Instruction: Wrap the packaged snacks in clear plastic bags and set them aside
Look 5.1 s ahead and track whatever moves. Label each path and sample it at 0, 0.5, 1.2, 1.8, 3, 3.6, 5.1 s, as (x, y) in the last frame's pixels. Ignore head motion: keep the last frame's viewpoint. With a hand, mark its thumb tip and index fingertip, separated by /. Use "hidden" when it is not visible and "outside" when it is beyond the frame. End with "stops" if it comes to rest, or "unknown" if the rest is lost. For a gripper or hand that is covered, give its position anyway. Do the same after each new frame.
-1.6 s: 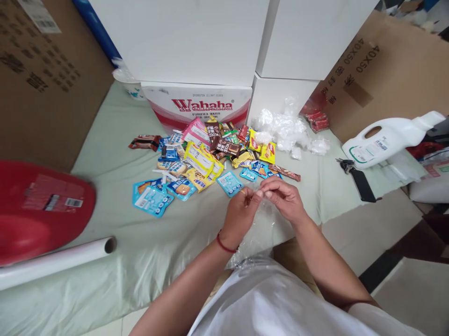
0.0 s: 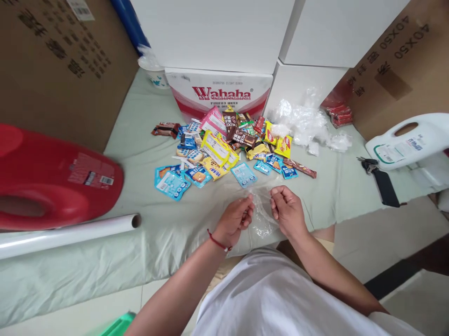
clear plastic wrap sheet: (261, 213) (264, 212) (258, 199) (261, 196) (276, 199) (266, 195) (256, 210)
left hand: (255, 197)/(252, 210) (253, 202)/(247, 208) (241, 203)/(234, 212) (251, 200)/(246, 211) (259, 209)/(250, 212) (229, 200)/(234, 204) (241, 209)/(244, 204)
right hand: (272, 188)/(272, 195) (295, 177)/(284, 187) (272, 203)/(277, 208) (279, 199)/(284, 204) (256, 210)/(260, 214) (265, 212)/(268, 206) (281, 230)/(279, 224)

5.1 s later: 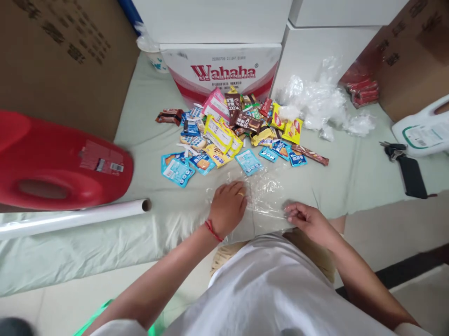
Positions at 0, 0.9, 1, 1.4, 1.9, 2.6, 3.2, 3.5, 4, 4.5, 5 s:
clear plastic wrap sheet: (261, 198) (246, 203) (243, 204) (248, 208) (247, 209) (233, 210) (244, 202) (246, 204) (257, 204) (260, 199) (262, 197)
left hand: (246, 197)/(249, 192) (234, 227)/(230, 209) (228, 229)/(223, 212) (223, 236)/(219, 215) (227, 235)/(223, 218) (179, 271)/(182, 255) (227, 173)/(232, 177) (226, 173)/(231, 176) (226, 179)/(229, 183) (226, 185)/(231, 183) (229, 183)/(226, 188)
right hand: (287, 219)/(284, 213) (265, 182)/(267, 180) (268, 181)/(271, 181) (294, 192)/(293, 192) (216, 221)/(212, 218) (201, 197)/(194, 186) (206, 200)/(205, 193) (207, 200)/(200, 191) (220, 206)/(213, 203) (245, 200)/(247, 212) (250, 227)/(250, 223)

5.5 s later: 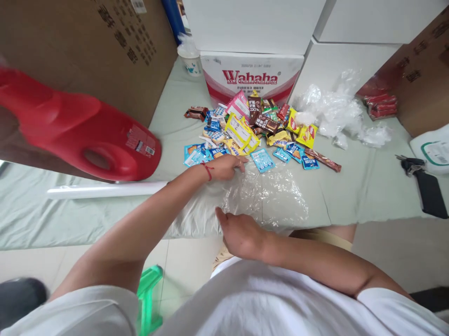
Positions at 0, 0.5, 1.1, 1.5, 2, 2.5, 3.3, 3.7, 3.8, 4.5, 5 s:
long brown snack stick: (323, 161) (323, 161) (323, 161) (323, 161) (319, 159) (276, 136) (245, 144) (273, 104) (256, 123) (268, 164) (278, 197)
red snack stick: (283, 112) (283, 112) (283, 112) (283, 112) (283, 112) (283, 112) (283, 112) (283, 112) (283, 112) (280, 113) (275, 196)
left hand: (230, 174)/(243, 174) (254, 184)/(257, 185) (242, 175)/(248, 171) (242, 178)/(245, 166) (249, 174)/(254, 164) (247, 174)/(253, 164) (247, 174)/(252, 164) (247, 175)/(252, 164) (246, 175)/(252, 164) (248, 174)/(249, 159) (249, 175)/(253, 165)
right hand: (229, 235)/(217, 209) (217, 224)/(210, 219) (225, 222)/(217, 212) (258, 227)/(253, 205) (323, 166)/(324, 166) (276, 139)/(275, 138) (243, 155)/(251, 155) (273, 115)/(271, 112) (260, 130)/(257, 120) (275, 113)/(281, 115) (284, 202)/(274, 189)

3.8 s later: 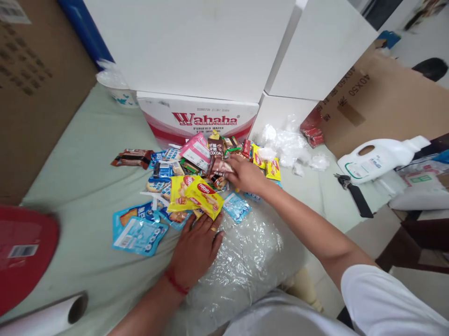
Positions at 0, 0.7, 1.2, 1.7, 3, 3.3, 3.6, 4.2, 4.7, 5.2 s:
long brown snack stick: (223, 167) (246, 214) (263, 250) (291, 236) (245, 258) stops
red snack stick: (246, 148) (246, 152) (259, 248) (287, 233) (238, 249) stops
pink snack packet: (197, 152) (197, 152) (197, 152) (197, 152) (197, 152) (197, 152) (197, 152) (220, 181) (218, 166) (220, 167)
brown and gold cocoa packet: (216, 151) (216, 151) (216, 151) (216, 151) (216, 151) (226, 160) hidden hidden hidden hidden
white snack packet: hidden hidden hidden hidden hidden hidden hidden (200, 147) (200, 147) (207, 135)
left hand: (221, 232)/(226, 215) (223, 231)/(222, 211) (225, 233)/(227, 216) (223, 234)/(224, 216) (221, 236)/(225, 218) (221, 235)/(225, 218) (220, 235)/(224, 219) (220, 236)/(221, 228) (222, 236)/(220, 225) (222, 236)/(220, 222)
right hand: (229, 175)/(224, 163) (241, 153)/(247, 154) (271, 257)/(257, 241) (295, 242)/(285, 225) (232, 188)/(228, 178) (217, 181)/(216, 176) (219, 159)/(216, 152) (231, 181)/(225, 176) (227, 174)/(215, 165) (210, 139)/(210, 139)

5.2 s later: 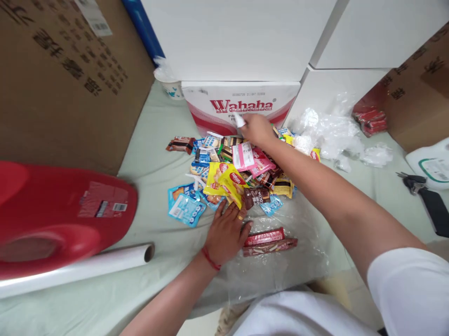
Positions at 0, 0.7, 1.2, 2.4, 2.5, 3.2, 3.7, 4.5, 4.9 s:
clear plastic wrap sheet: (271, 250) (271, 250) (271, 250) (271, 250) (284, 246) (283, 244) (280, 246) (290, 251) (291, 252)
brown cocoa wafer packet: (255, 196) (255, 196) (275, 154) (247, 169) stops
white snack packet: (240, 121) (256, 130) stops
left hand: (250, 222)/(249, 208) (250, 221)/(248, 207) (249, 222)/(253, 204) (248, 235)/(256, 215) (237, 249)/(252, 233) (231, 251)/(239, 234) (270, 301)/(281, 292) (243, 275)/(256, 256) (241, 277)/(250, 273)
right hand: (242, 125)/(242, 126) (284, 197)/(276, 199) (262, 178)/(252, 172) (352, 269)/(348, 251) (343, 285)/(351, 271) (325, 240)/(324, 241) (314, 228)/(313, 231) (379, 297)/(354, 287) (283, 259)/(272, 242)

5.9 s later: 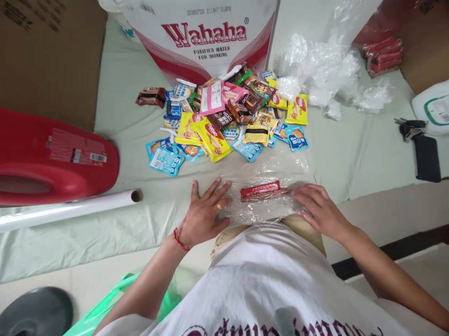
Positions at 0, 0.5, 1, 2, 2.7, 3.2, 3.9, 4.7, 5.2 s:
clear plastic wrap sheet: (265, 194) (261, 192) (263, 194) (258, 193) (266, 192) (260, 184) (259, 179) (256, 177) (247, 179)
left hand: (228, 216)/(232, 204) (229, 215)/(231, 206) (245, 222)/(239, 209) (221, 199)/(222, 205) (242, 218)/(241, 203) (219, 188)/(217, 200) (223, 186)/(222, 190) (255, 194)/(261, 186) (233, 184)/(236, 179)
right hand: (300, 211)/(290, 196) (289, 175)/(286, 177) (284, 170)/(284, 171) (286, 170)/(287, 172) (289, 170)/(289, 173) (294, 170)/(295, 170) (293, 173)/(294, 172) (256, 167)/(262, 163) (267, 184)/(255, 187)

